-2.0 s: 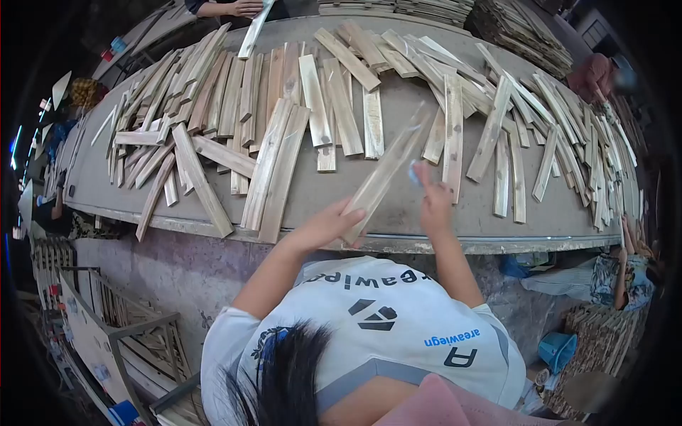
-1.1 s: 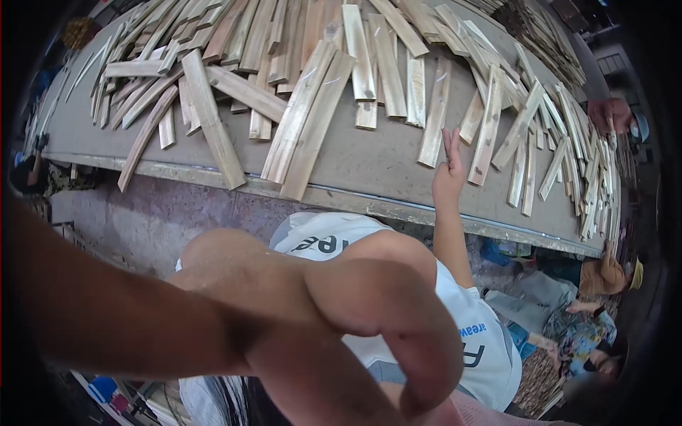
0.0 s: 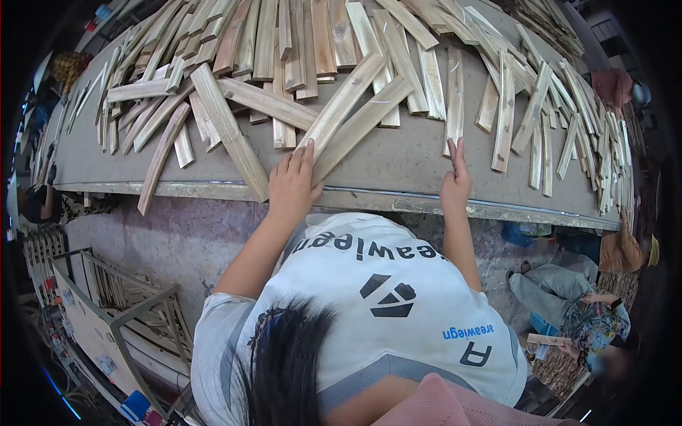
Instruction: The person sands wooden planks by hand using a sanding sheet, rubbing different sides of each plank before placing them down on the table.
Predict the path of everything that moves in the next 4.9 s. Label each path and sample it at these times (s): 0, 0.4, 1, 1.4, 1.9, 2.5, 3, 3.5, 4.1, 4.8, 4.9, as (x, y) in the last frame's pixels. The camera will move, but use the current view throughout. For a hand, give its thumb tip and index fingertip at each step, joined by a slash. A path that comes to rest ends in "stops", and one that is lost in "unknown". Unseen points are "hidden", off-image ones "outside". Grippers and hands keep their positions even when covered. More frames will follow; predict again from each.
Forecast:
small sanding sheet: (454, 158) (443, 160) (378, 149) (367, 128) (355, 107) (358, 114) (360, 119) (274, 182) (499, 167) (369, 139) (367, 134)
pale wooden plank: (341, 103) (328, 100) (350, 133) (343, 137) (324, 158) (326, 150) (327, 146) (318, 145) (446, 95) (472, 116) (472, 116)
tan wooden plank: (360, 128) (357, 141) (357, 141) (357, 141) (357, 141) (357, 141) (357, 141) (357, 141) (357, 141) (379, 136) (384, 132)
left hand: (312, 185)/(314, 143) (301, 165)/(298, 137) (317, 192)/(317, 174) (296, 180)/(311, 183) (289, 202)/(296, 185) (282, 201)/(292, 188) (238, 161)/(289, 173) (225, 151)/(280, 167) (386, 143)/(389, 120) (348, 191)/(334, 154) (358, 196)/(328, 131)
right hand: (451, 175)/(461, 136) (440, 180)/(447, 141) (393, 174)/(379, 129) (395, 164)/(389, 121) (368, 117)/(353, 98) (352, 144)/(316, 134) (373, 121)/(355, 106) (293, 189)/(262, 177) (489, 186)/(516, 152) (387, 156)/(360, 131) (381, 150)/(355, 128)

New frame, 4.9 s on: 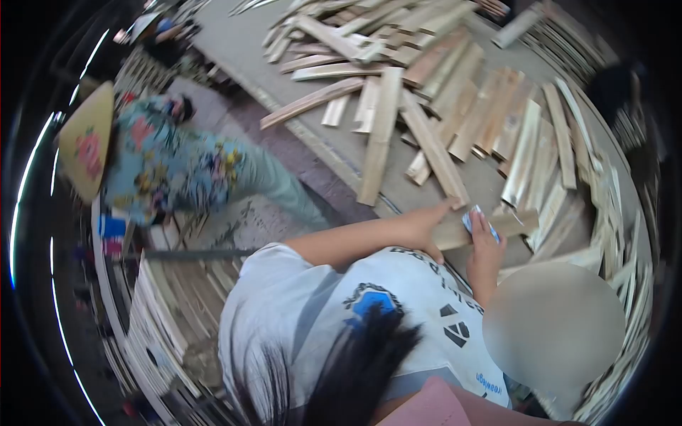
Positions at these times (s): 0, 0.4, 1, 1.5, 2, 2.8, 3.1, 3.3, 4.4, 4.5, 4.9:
small sanding sheet: (477, 224) (468, 236) (528, 235) (562, 240) (566, 294) hidden hidden hidden (526, 139) (528, 156) (536, 239)
tan wooden plank: (488, 228) (493, 228) (471, 229) (485, 229) (555, 233) stops
wooden plank with dark knot: (434, 149) (434, 149) (434, 149) (434, 149) (425, 137) (389, 140) (374, 130) (357, 123) (357, 28) (374, 22) (395, 15)
left hand: (438, 261)/(455, 200) (439, 269)/(457, 203) (430, 271)/(446, 234) (445, 273)/(461, 231) (473, 221)/(471, 200) (390, 211)/(371, 162) (361, 202)/(344, 153) (337, 195)/(330, 150) (317, 75)/(311, 37) (344, 61)/(337, 21) (502, 196)/(513, 185)
right hand: (477, 243)/(474, 214) (483, 252)/(471, 224) (525, 249)/(530, 223) (558, 253)/(575, 224) (557, 299)/(579, 285) (547, 195)/(559, 175) (546, 184)/(558, 169) (548, 175)/(561, 163) (518, 141)/(535, 130) (519, 165)/(537, 157) (522, 245)/(542, 239)

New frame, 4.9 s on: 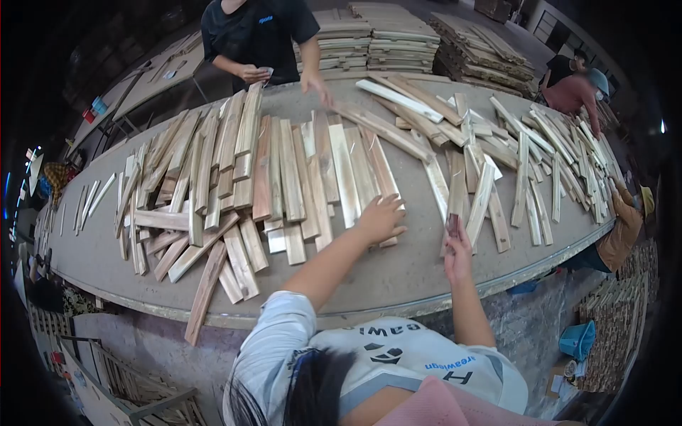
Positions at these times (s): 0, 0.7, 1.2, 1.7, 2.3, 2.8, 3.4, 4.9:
small sanding sheet: (453, 225) (389, 160) (377, 152) (376, 168) (377, 171) (341, 181) (283, 170) (390, 254)
pinkish wooden plank: (205, 292) (205, 292) (205, 292) (205, 292) (205, 292) (205, 292) (205, 292) (313, 261)
reddish wooden plank: (382, 173) (382, 180) (382, 172) (381, 178) (365, 174) (327, 184) (279, 186) (290, 155)
pile of wooden planks: (254, 181) (254, 181) (252, 186) (251, 189) (243, 199) (228, 197) (195, 190) (177, 190)
left hand: (404, 230)/(403, 213) (401, 227)/(400, 211) (417, 226)/(414, 197) (405, 235)/(406, 212) (390, 237)/(391, 223) (341, 246)/(341, 236) (285, 235)/(281, 226) (319, 309)/(285, 286)
right hand: (449, 240)/(456, 219) (385, 167)/(392, 150) (385, 170)/(380, 143) (383, 183)/(378, 151) (368, 184)/(380, 158) (332, 194)/(350, 172) (277, 180)/(285, 164) (401, 271)/(388, 241)

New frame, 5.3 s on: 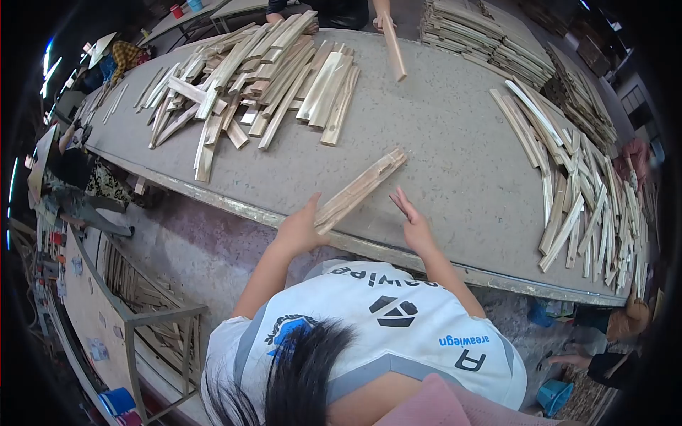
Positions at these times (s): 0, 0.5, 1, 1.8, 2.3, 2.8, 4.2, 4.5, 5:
small sanding sheet: (400, 204) (388, 166) (319, 189) (301, 189) (333, 181) (386, 170) (349, 156) (355, 155) (336, 167)
pinkish wooden plank: (360, 191) (333, 183) (317, 177) (298, 178) (295, 181) (320, 177) (307, 176) stops
left hand: (324, 241)/(318, 194) (302, 226)/(304, 189) (285, 213)/(288, 181) (269, 210)/(279, 180) (258, 215)/(265, 182) (278, 210)/(286, 182) (273, 180)/(295, 190) (275, 190)/(293, 196) (269, 191)/(291, 196)
right hand: (405, 225)/(397, 187) (395, 180)/(384, 159) (329, 209)/(308, 190) (316, 198)/(292, 186) (340, 193)/(323, 177) (382, 179)/(375, 162) (354, 163)/(344, 147) (361, 166)/(354, 151) (341, 181)/(323, 169)

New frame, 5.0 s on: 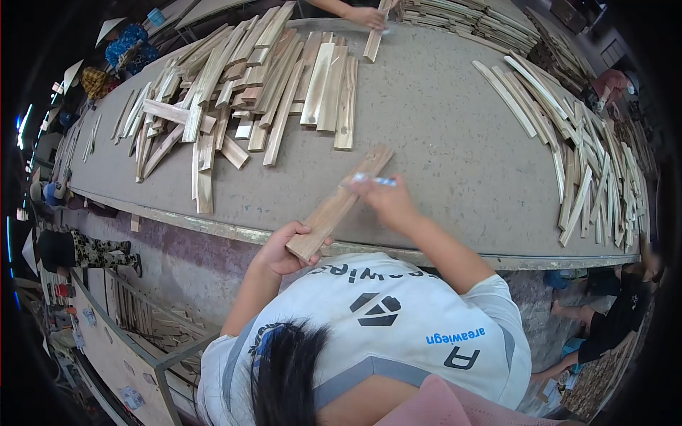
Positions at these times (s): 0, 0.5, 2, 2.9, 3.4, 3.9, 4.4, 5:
small sanding sheet: (370, 181) (370, 204) (370, 190) (356, 168) (377, 182) (394, 195) (410, 171) (482, 171)
pinkish wooden plank: (340, 203) (347, 201) (435, 135) stops
brown-grained wooden plank: (346, 102) (346, 102) (375, 173) (360, 163) (354, 112) (370, 201) (363, 207) (379, 172)
left hand: (306, 227)/(328, 224) (314, 232)/(326, 222) (322, 174)/(336, 173) (308, 200)/(323, 145) (362, 214)/(337, 165) (326, 247)/(339, 208) (326, 248)/(339, 211) (342, 209)/(351, 185)
right hand: (378, 196)/(356, 186) (384, 215)/(360, 200) (388, 198)/(370, 176) (360, 179)/(340, 145) (395, 134)/(399, 102) (407, 209)/(395, 182) (421, 181)/(412, 160) (474, 188)/(494, 156)

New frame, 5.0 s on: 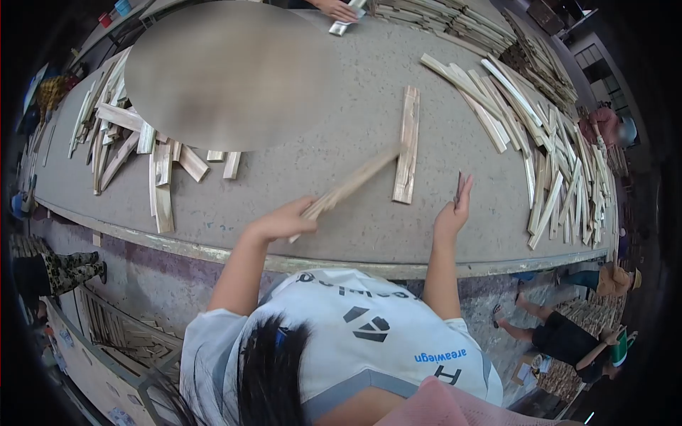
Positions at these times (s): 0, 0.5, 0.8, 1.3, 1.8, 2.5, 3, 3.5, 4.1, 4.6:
small sanding sheet: (459, 189) (360, 182) (323, 197) (410, 182) (369, 193) (365, 182) (332, 226) (355, 196) (340, 212) (378, 175)
brown-grained wooden plank: (350, 186) (344, 186) (319, 217) (364, 184) (334, 224) (316, 237) (314, 239) (308, 248) (317, 230) (323, 227)
left hand: (313, 234)/(321, 204) (314, 244)/(329, 214) (294, 257)/(306, 201) (321, 259)/(315, 217) (301, 279)/(292, 239) (292, 283)/(294, 263) (292, 284)/(294, 262) (294, 278)/(297, 275) (293, 262)/(289, 271) (291, 261)/(286, 269)
right hand: (450, 206)/(473, 174) (378, 206)/(365, 173) (343, 211)/(319, 188) (399, 176)/(420, 150) (375, 212)/(354, 191) (370, 198)/(356, 178) (345, 234)/(320, 222) (366, 198)/(345, 187) (359, 213)/(339, 199) (372, 186)/(367, 172)

